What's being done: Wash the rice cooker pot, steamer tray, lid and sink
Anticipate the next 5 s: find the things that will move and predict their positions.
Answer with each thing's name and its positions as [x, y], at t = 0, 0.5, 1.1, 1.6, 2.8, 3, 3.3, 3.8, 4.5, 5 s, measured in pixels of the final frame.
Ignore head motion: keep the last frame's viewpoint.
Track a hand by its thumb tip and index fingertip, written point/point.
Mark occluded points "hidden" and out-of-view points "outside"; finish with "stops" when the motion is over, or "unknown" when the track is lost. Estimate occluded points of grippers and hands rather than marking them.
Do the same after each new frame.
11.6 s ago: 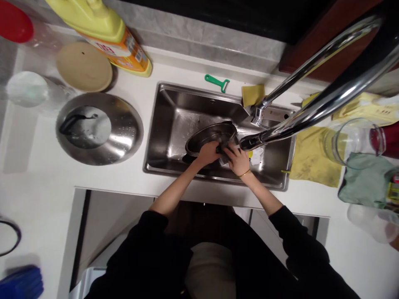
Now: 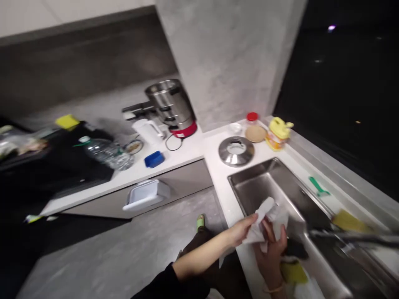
white paper towel: [264, 223] [195, 151] [189, 149] [192, 143] [191, 149] [197, 147] [203, 143] [202, 139] [183, 147] [200, 141]
black power cord: [173, 149] [173, 149] [173, 149] [173, 150] [169, 139] [168, 139] [166, 136] [165, 147] [169, 152] [168, 150]
left hand: [254, 212]/[267, 220] [162, 165]/[170, 166] [163, 147]/[168, 150] [173, 147]/[176, 147] [170, 137]/[170, 138] [169, 136]/[169, 138] [167, 135]/[167, 136] [166, 145]/[167, 147] [170, 150]/[171, 151] [170, 148]/[173, 148]

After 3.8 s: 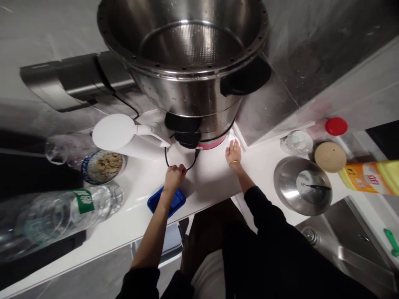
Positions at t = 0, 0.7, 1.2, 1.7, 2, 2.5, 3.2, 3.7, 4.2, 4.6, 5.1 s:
steel pot lid with glass center: [303, 185] [303, 185] [303, 185] [303, 185] [303, 185] [303, 185] [303, 185] [300, 182] [337, 228] [344, 260] [318, 254]
white paper towel: [232, 143] [201, 154] [229, 147] [252, 167] [226, 172] [240, 181] [299, 237] [326, 257] outside outside hidden
left hand: [185, 169]/[184, 171] [188, 172]/[189, 172] [192, 173]/[194, 169] [215, 182]/[217, 181] [221, 172]/[224, 168] [252, 164]/[253, 163] [277, 178]/[280, 174] [312, 189]/[312, 178] [375, 241]/[362, 229] [366, 267]/[362, 261] [332, 261]/[331, 255]
right hand: [230, 150]/[232, 143] [204, 160]/[200, 152] [226, 153]/[231, 145] [257, 174]/[257, 164] [224, 186]/[222, 177] [234, 186]/[232, 178] [296, 244]/[296, 236] [360, 295]/[347, 272] outside outside unknown

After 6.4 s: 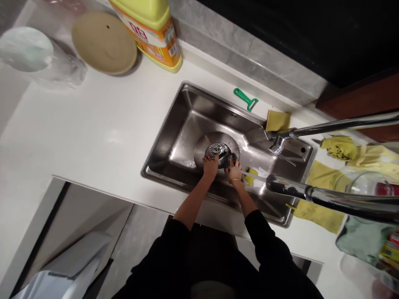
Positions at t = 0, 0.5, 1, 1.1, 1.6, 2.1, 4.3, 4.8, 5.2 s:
dark steel wool scrubber: [231, 161] [219, 172] [235, 154] [235, 153] [232, 140] [211, 152] [226, 152] [235, 177] [240, 170]
left hand: [214, 160]/[216, 156] [215, 160]/[216, 156] [216, 159]/[217, 156] [215, 160]/[217, 156] [201, 169]/[200, 155] [203, 167]/[203, 155] [224, 154]/[217, 155] [210, 150]/[208, 155] [211, 160]/[209, 146]
right hand: [228, 165]/[231, 154] [214, 178]/[213, 170] [231, 162]/[234, 151] [229, 163]/[232, 152] [223, 143]/[219, 138] [204, 158]/[204, 155] [232, 160]/[233, 149] [237, 164]/[239, 158] unknown

